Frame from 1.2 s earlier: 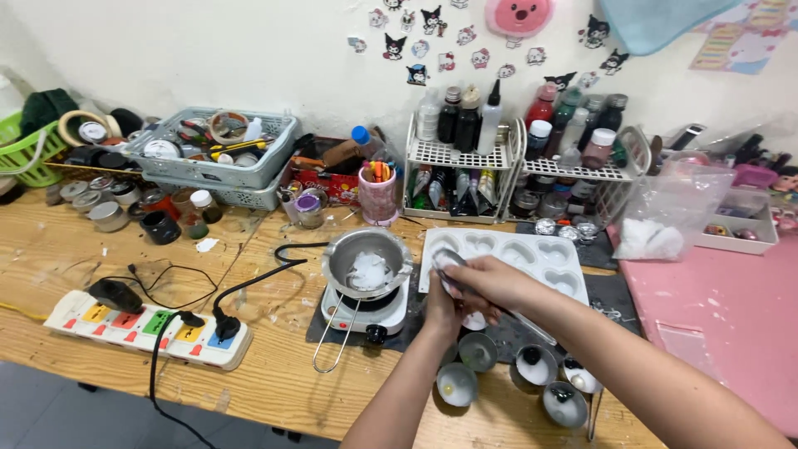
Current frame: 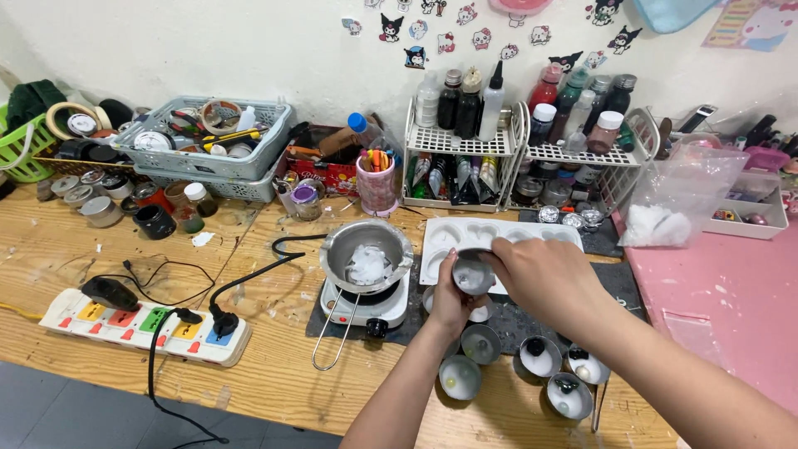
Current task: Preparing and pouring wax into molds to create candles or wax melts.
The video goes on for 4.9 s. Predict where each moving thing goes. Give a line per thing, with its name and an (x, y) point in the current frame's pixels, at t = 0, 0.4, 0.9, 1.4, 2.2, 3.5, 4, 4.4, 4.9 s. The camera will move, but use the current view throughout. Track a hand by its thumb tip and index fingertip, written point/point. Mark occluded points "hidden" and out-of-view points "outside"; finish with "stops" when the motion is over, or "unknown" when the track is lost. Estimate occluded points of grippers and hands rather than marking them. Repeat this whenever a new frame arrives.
small metal cup: (471, 273) (479, 276) (480, 287) (484, 292) (476, 296) (475, 301) (475, 310) (473, 310) (472, 284)
metal spoon: (496, 262) hidden hidden hidden hidden (500, 298) (498, 306) (494, 305) (500, 268)
left hand: (449, 252)/(481, 261) (452, 256)/(482, 259) (457, 262)/(485, 279) (463, 264)/(489, 274) (461, 268)/(473, 278) (450, 287)/(480, 284) (451, 297)/(482, 289) (449, 298)/(480, 290) (445, 264)/(476, 272)
right hand: (486, 260)/(502, 260) (517, 275)/(516, 271) (513, 279)/(510, 274) (498, 289)/(515, 281) (511, 296)/(512, 291) (516, 314)/(500, 277) (515, 321)/(503, 297) (509, 319)/(498, 297) (532, 280)/(508, 247)

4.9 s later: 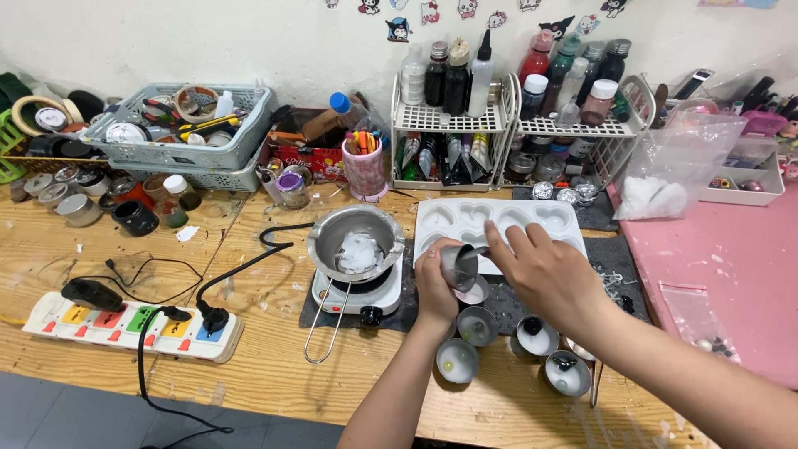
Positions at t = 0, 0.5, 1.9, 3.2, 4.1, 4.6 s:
small metal cup: (459, 267) (465, 275) (453, 250) (475, 257) (457, 248) (465, 259)
metal spoon: (486, 249) (481, 262) (475, 238) (507, 248) (495, 249) (489, 250)
left hand: (430, 248)/(463, 255) (443, 251)/(470, 262) (427, 243)/(456, 258) (446, 245)/(476, 240) (432, 250)/(457, 240) (437, 245)/(463, 249)
right hand: (520, 261)/(495, 227) (516, 266)/(514, 257) (466, 243)/(482, 267) (546, 259)/(536, 245) (485, 261)/(496, 256) (507, 263)/(504, 256)

